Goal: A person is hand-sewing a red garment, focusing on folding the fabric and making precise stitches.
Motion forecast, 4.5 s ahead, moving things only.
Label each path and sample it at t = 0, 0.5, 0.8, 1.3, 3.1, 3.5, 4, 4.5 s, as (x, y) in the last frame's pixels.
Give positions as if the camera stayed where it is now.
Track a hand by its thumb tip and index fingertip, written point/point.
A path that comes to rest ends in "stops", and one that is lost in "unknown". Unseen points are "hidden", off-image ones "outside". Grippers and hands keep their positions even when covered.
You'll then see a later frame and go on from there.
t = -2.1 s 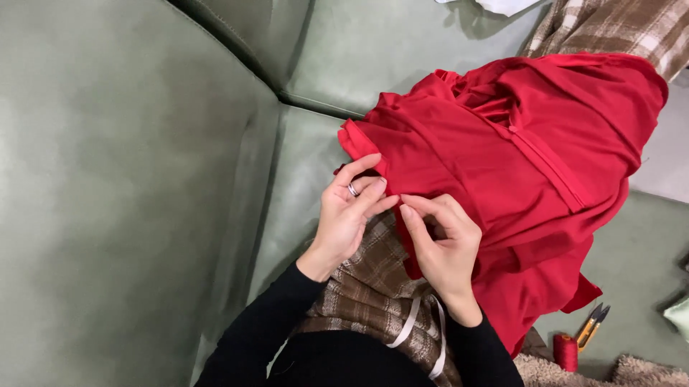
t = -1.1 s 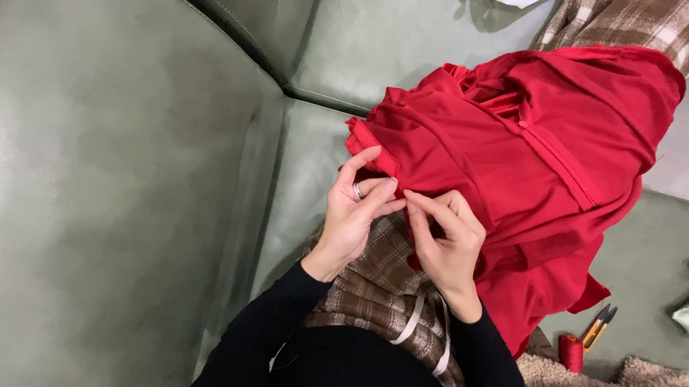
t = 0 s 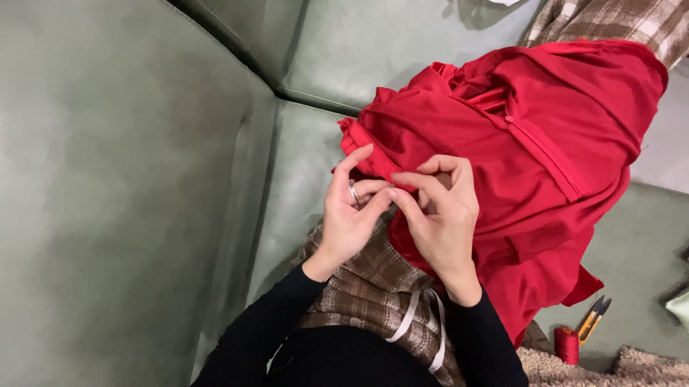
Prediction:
red garment: (515, 170) (510, 174) (509, 173) (510, 180) (506, 181) (506, 177) (512, 168) (513, 168)
sewing needle with red thread: (392, 186) (458, 231) (522, 274) hidden hidden hidden (433, 194) (427, 191)
left hand: (390, 191)/(367, 149) (396, 192)/(378, 160) (406, 192)/(389, 157) (421, 197)/(406, 161) (406, 191)/(389, 166) (406, 191)/(395, 160) (403, 185)/(385, 152) (406, 185)/(388, 152)
right hand: (395, 183)/(400, 177) outside/(628, 344) (518, 275)/(521, 276) (534, 282)/(537, 292) outside (454, 251)/(443, 248) (440, 189)/(438, 194) (438, 183)/(437, 188)

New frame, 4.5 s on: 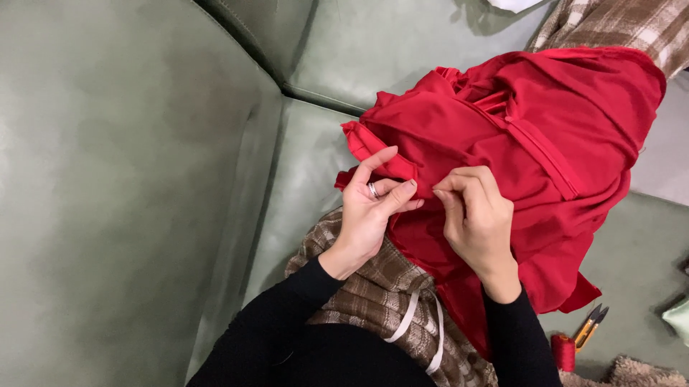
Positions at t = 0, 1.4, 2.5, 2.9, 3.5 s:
sewing needle with red thread: (431, 190) (545, 198) (409, 199) (412, 226) (398, 237)
left hand: (411, 184)/(393, 152) (402, 183)/(397, 170) (404, 184)/(396, 160) stops
right hand: (442, 182)/(441, 187) (550, 207)/(535, 214) (408, 202)/(421, 201) (411, 225)/(418, 236) (395, 239)/(395, 239)

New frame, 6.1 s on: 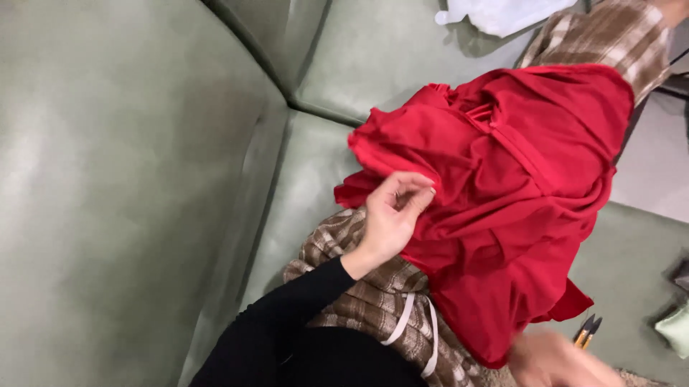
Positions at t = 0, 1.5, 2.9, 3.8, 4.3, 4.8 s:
red garment: (501, 193) (499, 178) (495, 180) (497, 189) stops
yellow-handled thread snips: (586, 334) (422, 202) (539, 286) hidden hidden hidden
left hand: (428, 189)/(428, 181) (375, 168)/(379, 172) (362, 174)/(359, 183) (499, 252)/(501, 243) (605, 373)/(630, 373) (519, 252)/(542, 253)
right hand: (534, 345)/(519, 342) (420, 209)/(429, 191) (499, 262)/(502, 260) outside outside unknown

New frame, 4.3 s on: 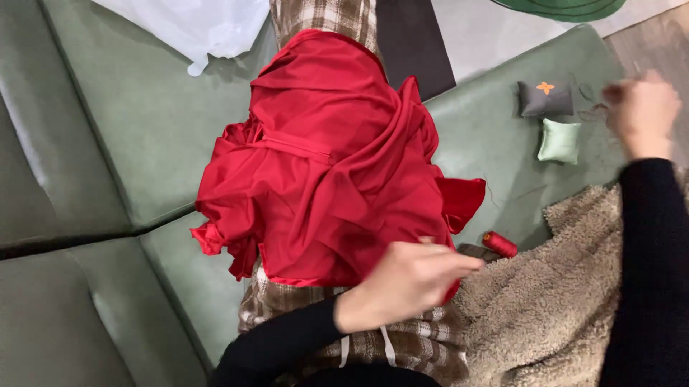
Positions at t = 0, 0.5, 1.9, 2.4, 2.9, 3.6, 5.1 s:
red garment: (328, 172) (328, 172) (334, 164) (313, 182) (334, 172) (333, 177) (337, 166)
left hand: (467, 273)/(478, 261) (328, 241)/(342, 229) (204, 209)/(213, 202) (259, 287)/(261, 284) (258, 275)/(258, 277) (255, 284)/(251, 288) (284, 191)/(283, 198)

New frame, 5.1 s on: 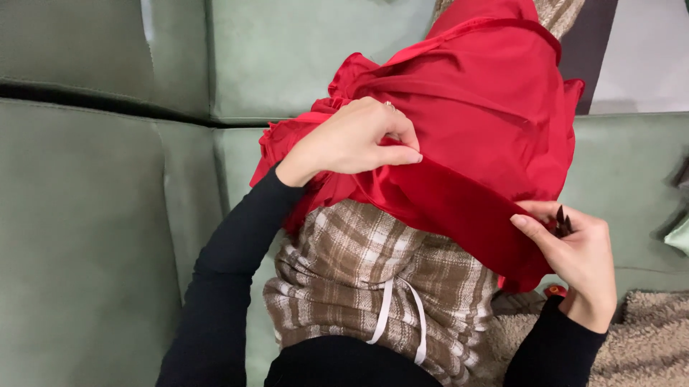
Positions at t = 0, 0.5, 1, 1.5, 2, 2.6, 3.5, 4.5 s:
red garment: (452, 140) (457, 140) (454, 139) (460, 138) (459, 138) (455, 149) (439, 155) (441, 132)
yellow-handled thread snips: (561, 225) (576, 236) (589, 230) (612, 234) (631, 236) (629, 271) (666, 311) (479, 221)
left hand: (419, 155)/(409, 161) (410, 150)/(408, 153) (415, 146)/(411, 147) (469, 188)/(442, 193) (470, 192)/(460, 193) (362, 75)/(310, 109) (286, 56)/(264, 102) (418, 192)/(421, 177)
right hand: (517, 218)/(520, 209) (532, 226)/(536, 224) (545, 219)/(542, 218) (567, 221)/(562, 230) (581, 220)/(580, 238) (588, 259)/(583, 255) (622, 299)/(618, 292) (441, 210)/(450, 193)

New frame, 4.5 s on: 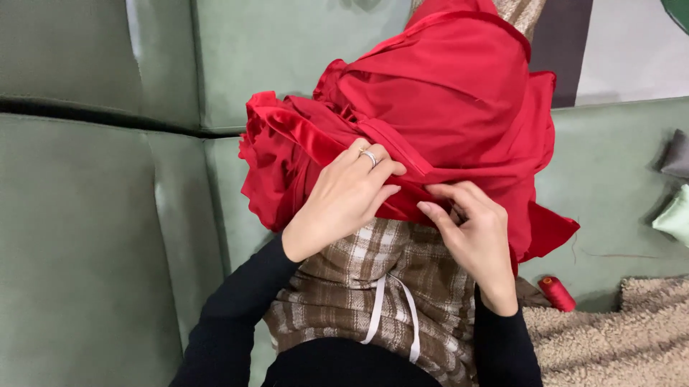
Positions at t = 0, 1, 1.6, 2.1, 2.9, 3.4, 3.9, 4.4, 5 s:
red garment: (415, 129) (410, 130) (406, 132) (406, 133) (406, 134) (417, 139) (399, 120) (396, 119) (398, 112)
yellow-handled thread snips: (458, 213) (498, 242) (495, 243) (519, 232) (529, 236) (605, 249) outside (654, 212) (493, 151)
left hand: (396, 187)/(398, 173) (405, 231)/(412, 229) (400, 259)/(399, 239) (391, 234)/(370, 215) (385, 204)/(356, 199) (303, 33)/(288, 63) outside outside (205, 0)/(201, 49)
right hand: (420, 205)/(428, 188) (452, 234)/(445, 244) (450, 240)/(439, 245) (475, 227)/(466, 227) (485, 233)/(479, 227) (564, 250)/(556, 238) (652, 244)/(641, 239) (612, 202)/(614, 205) (451, 150)/(458, 135)

